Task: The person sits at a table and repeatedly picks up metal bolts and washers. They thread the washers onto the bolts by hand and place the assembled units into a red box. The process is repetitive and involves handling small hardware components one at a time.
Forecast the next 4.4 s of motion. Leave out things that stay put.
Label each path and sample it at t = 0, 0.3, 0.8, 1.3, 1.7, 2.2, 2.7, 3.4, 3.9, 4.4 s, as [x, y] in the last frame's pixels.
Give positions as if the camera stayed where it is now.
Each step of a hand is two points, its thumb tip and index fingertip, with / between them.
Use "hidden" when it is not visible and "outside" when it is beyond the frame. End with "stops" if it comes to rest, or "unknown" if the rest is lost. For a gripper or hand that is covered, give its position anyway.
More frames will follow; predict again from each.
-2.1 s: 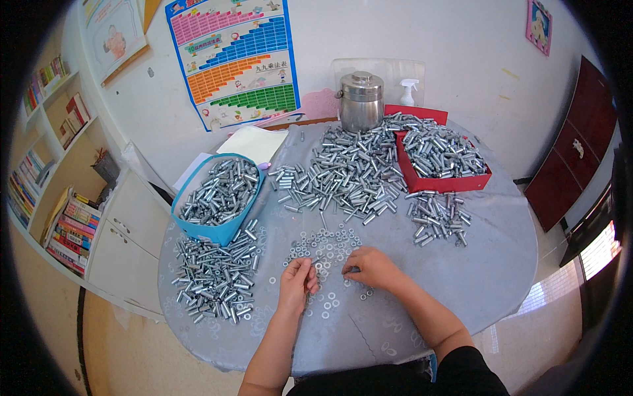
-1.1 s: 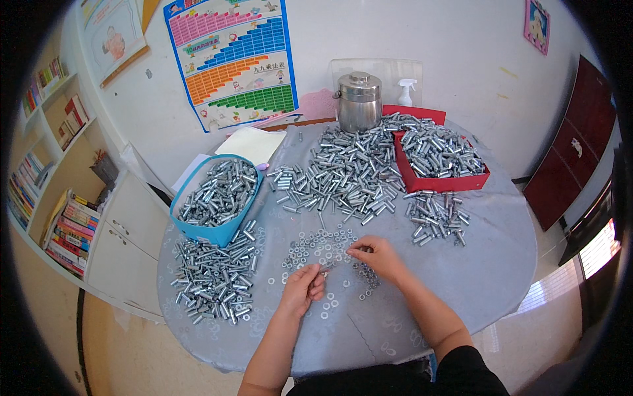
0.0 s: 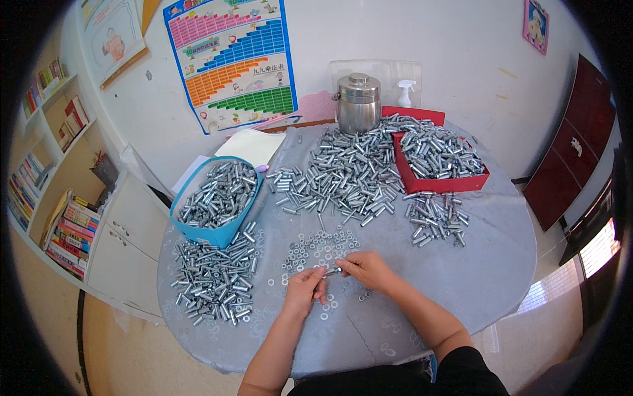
silver expansion bolt: [330, 272] [325, 268] [328, 267] [386, 227] [391, 213] hidden hidden hidden hidden hidden
silver expansion bolt: hidden hidden hidden hidden hidden hidden [312, 266] [322, 261] [323, 266] [302, 258]
silver bolt sleeve: hidden hidden hidden hidden hidden [351, 213] [336, 241] [344, 245] [334, 262] [306, 256]
left hand: [321, 268]/[326, 276] [315, 265]/[320, 273] [318, 265]/[323, 270] [304, 261]/[313, 260] [299, 260]/[307, 259] [300, 260]/[308, 259] [316, 265]/[316, 259] [309, 264]/[312, 263] [317, 267]/[322, 266] [293, 260]/[297, 257]
right hand: [341, 266]/[343, 266] [342, 259]/[340, 266] [340, 263]/[337, 263] [387, 229]/[388, 224] [393, 224]/[391, 218] [357, 220]/[354, 216] [342, 246]/[339, 239] [345, 246]/[341, 238] [329, 268]/[325, 258] [330, 315]/[326, 306]

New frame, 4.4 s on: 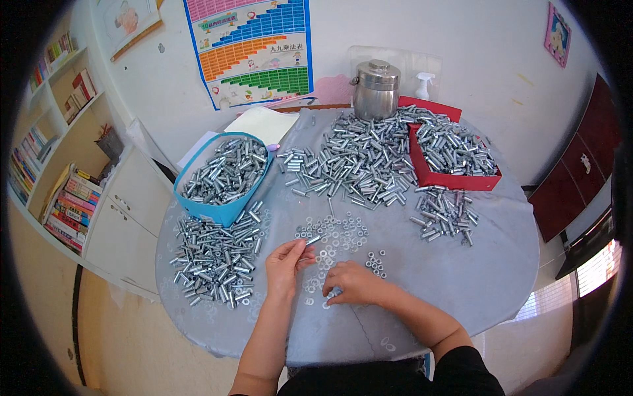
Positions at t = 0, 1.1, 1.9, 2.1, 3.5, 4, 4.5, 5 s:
silver expansion bolt: [309, 243] [327, 250] [325, 248] [317, 247] [329, 252] stops
silver bolt sleeve: [314, 241] [329, 249] [326, 248] [318, 246] [328, 252] stops
flat metal washer: [327, 302] [342, 246] [336, 246] hidden hidden hidden hidden hidden
flat metal washer: hidden hidden hidden [330, 296] [346, 247] [339, 251] stops
left hand: [300, 243]/[304, 241] [314, 250]/[318, 249] [311, 250]/[316, 250] [305, 247]/[310, 247] [315, 253]/[320, 252] stops
right hand: [332, 303]/[329, 294] [345, 245]/[347, 238] [337, 259]/[337, 249] [339, 298]/[335, 292] [349, 245]/[345, 243] stops

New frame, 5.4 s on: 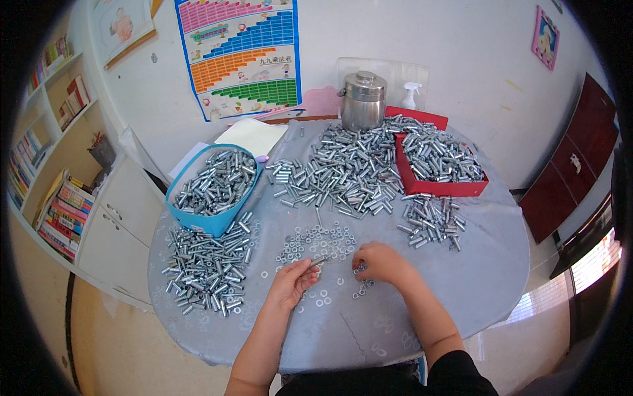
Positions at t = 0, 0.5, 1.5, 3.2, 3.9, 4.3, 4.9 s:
silver expansion bolt: [318, 261] [321, 262] [317, 258] [389, 202] hidden hidden hidden
thin silver bolt: [318, 216] [318, 216] [318, 216] [318, 216] [318, 216] [309, 210] [326, 242]
silver bolt sleeve: [318, 261] [320, 262] [315, 259] [389, 202] hidden hidden hidden
silver bolt sleeve: hidden hidden hidden hidden [367, 218] [359, 225] [351, 242]
small hex nut: [357, 270] [333, 259] [326, 255] hidden hidden hidden hidden
left hand: [305, 261]/[311, 263] [306, 262]/[311, 264] [302, 259]/[306, 260] [298, 257]/[299, 250] [315, 229]/[309, 225] [311, 214]/[304, 210] [318, 242]/[312, 236]
right hand: [360, 275]/[358, 266] [338, 262]/[335, 252] [338, 251]/[334, 260] [401, 210]/[399, 204] [367, 226]/[367, 216] [360, 235]/[358, 219] [352, 248]/[355, 240]

